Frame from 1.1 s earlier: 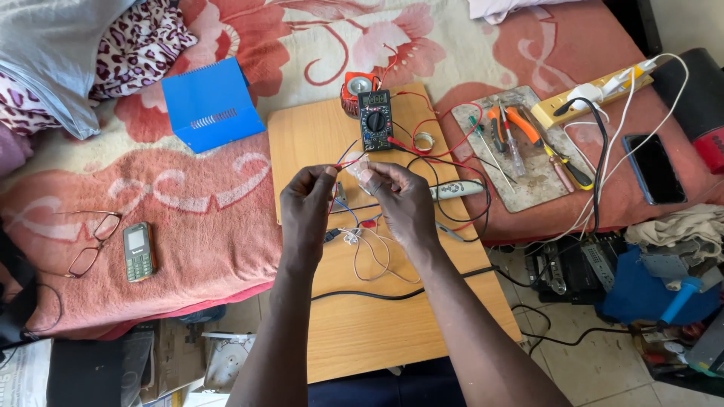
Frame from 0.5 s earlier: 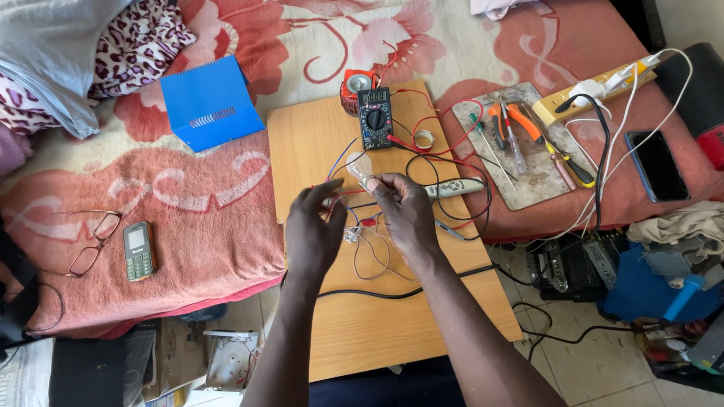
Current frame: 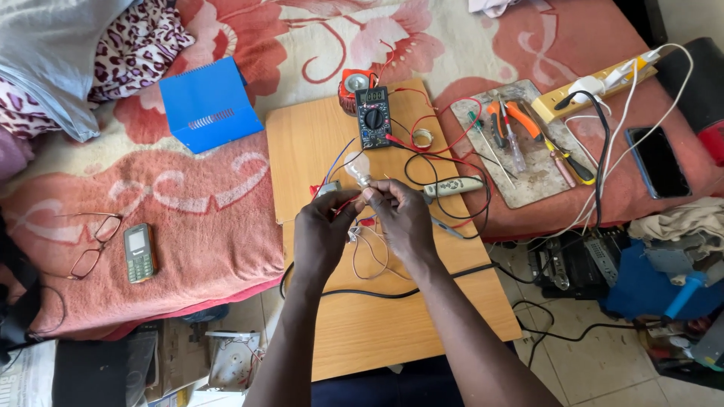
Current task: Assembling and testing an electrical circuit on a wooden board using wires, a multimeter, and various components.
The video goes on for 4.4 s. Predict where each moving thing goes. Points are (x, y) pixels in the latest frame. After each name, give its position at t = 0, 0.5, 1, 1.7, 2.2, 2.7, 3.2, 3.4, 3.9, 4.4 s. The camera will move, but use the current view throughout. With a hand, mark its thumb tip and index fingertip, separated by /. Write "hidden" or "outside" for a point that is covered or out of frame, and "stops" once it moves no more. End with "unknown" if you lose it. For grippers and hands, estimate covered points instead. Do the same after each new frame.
thin red wire: (342, 207) (294, 204) (295, 204) (288, 205) (287, 206) (285, 201) (282, 197) stops
left hand: (363, 204)/(360, 193) (352, 203)/(352, 199) (348, 197)/(350, 200) (358, 205)/(359, 205) (356, 209)/(359, 208) (357, 206)/(361, 204) (359, 206)/(362, 205) (358, 203)/(359, 202) (357, 209)/(362, 206) (359, 210)/(361, 207)
right hand: (364, 189)/(363, 186) (357, 198)/(362, 193) (361, 203)/(357, 195) (363, 198)/(363, 199) (367, 206)/(367, 196) (377, 198)/(367, 208) (370, 205)/(371, 211) (371, 192)/(376, 199) (370, 206)/(362, 211) (369, 205)/(368, 203)

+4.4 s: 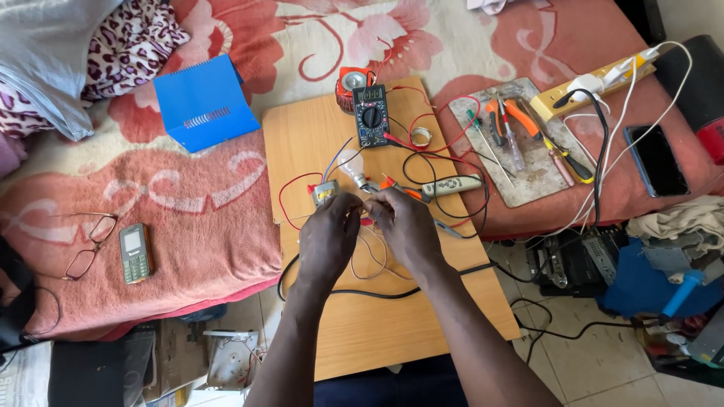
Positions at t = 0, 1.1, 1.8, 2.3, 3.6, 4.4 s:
clear light bulb with wire leads: (352, 166) (351, 169) (351, 168) (352, 167) (352, 179) (352, 183)
thin red wire: (279, 197) (279, 198) (281, 198) (285, 193) (285, 179) (274, 190)
left hand: (357, 211)/(359, 208) (357, 206)/(360, 203) (356, 209)/(358, 207) (365, 205)/(366, 203) (317, 192)/(319, 187) (338, 171)/(342, 161)
right hand: (367, 206)/(366, 204) (369, 208)/(374, 202) (374, 212)/(371, 197) (374, 205)/(376, 210) (379, 179)/(377, 177) (375, 201)/(375, 199)

